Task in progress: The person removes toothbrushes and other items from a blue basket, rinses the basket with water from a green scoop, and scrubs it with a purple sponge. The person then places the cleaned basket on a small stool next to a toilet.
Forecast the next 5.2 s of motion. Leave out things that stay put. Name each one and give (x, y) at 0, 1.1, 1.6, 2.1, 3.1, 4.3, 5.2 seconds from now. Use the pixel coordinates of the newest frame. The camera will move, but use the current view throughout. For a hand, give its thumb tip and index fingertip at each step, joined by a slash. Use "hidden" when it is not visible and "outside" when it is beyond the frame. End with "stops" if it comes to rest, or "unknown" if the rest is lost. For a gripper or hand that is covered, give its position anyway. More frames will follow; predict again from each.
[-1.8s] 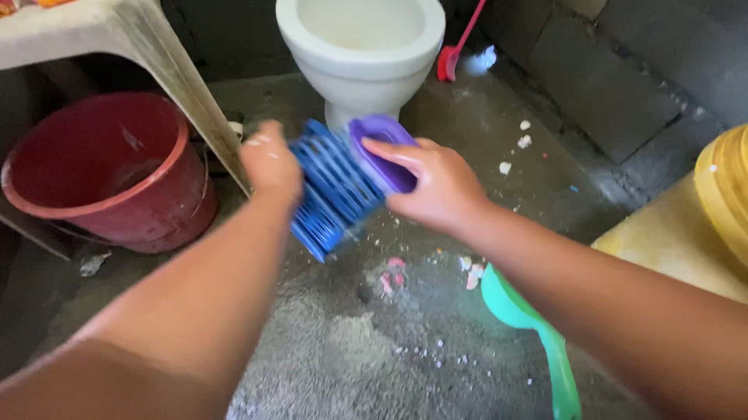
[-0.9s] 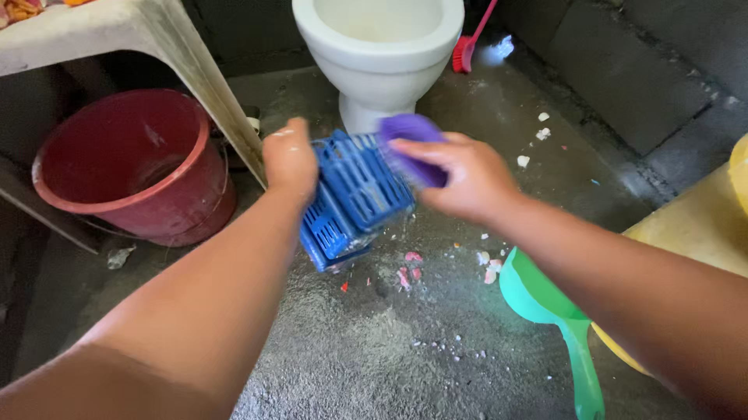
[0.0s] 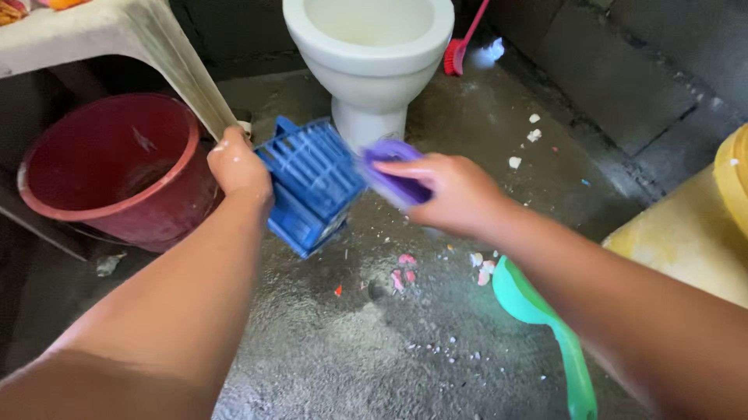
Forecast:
blue slotted plastic basket: (309, 184) (403, 229) (383, 239) (359, 172) (380, 184) (373, 196) (375, 183)
purple scrub brush: (395, 174) (521, 252) (522, 261) (416, 161) (415, 137) (396, 154) (402, 148)
left hand: (242, 129)/(256, 147) (390, 186)/(369, 214) (335, 202)/(348, 215) (325, 152)/(336, 165) (335, 146)/(347, 160) (338, 149)/(353, 166) (344, 112)/(353, 134)
right hand: (414, 216)/(380, 162) (521, 233)/(518, 224) (537, 229)/(531, 227) (401, 190)/(401, 128) (415, 187)/(411, 144) (417, 202)/(412, 159) (419, 195)/(392, 144)

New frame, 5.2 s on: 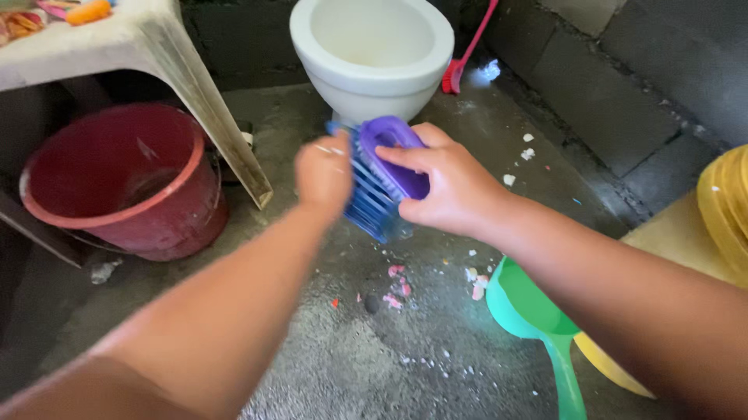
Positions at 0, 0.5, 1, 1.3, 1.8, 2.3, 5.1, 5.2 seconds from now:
blue slotted plastic basket: (367, 192) (366, 202) (396, 198) (351, 151) (368, 244) (348, 232) (430, 249) (405, 260)
purple scrub brush: (395, 159) (388, 182) (402, 128) (437, 179) (477, 213) (483, 208) (531, 286) (531, 286)
left hand: (338, 119)/(346, 141) (338, 131)/(335, 149) (358, 124)/(361, 149) (274, 139)/(297, 138) (311, 251)/(331, 253) (316, 234)/(336, 240) (376, 213)/(386, 225) (353, 229)/(365, 240)
right hand: (411, 207)/(385, 154) (413, 228)/(370, 182) (411, 180)/(388, 122) (444, 229)/(430, 172) (473, 237)/(467, 194) (477, 225)/(474, 187) (555, 219)/(551, 218) (529, 256)/(525, 258)

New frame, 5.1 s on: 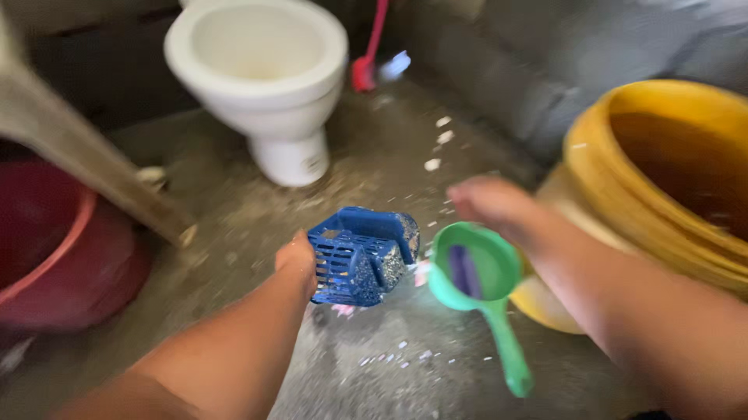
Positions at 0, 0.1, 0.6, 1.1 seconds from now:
blue slotted plastic basket: (362, 254) (340, 271) (307, 292) (295, 301)
purple scrub brush: (463, 271) (463, 271) (460, 253) (303, 295)
left hand: (299, 229)/(314, 240) (279, 250)/(296, 260) (252, 288)/(266, 300) (234, 291)/(249, 303)
right hand: (463, 203)/(461, 203) (458, 242)/(456, 244) (453, 243)/(471, 228) (324, 315)/(294, 286)

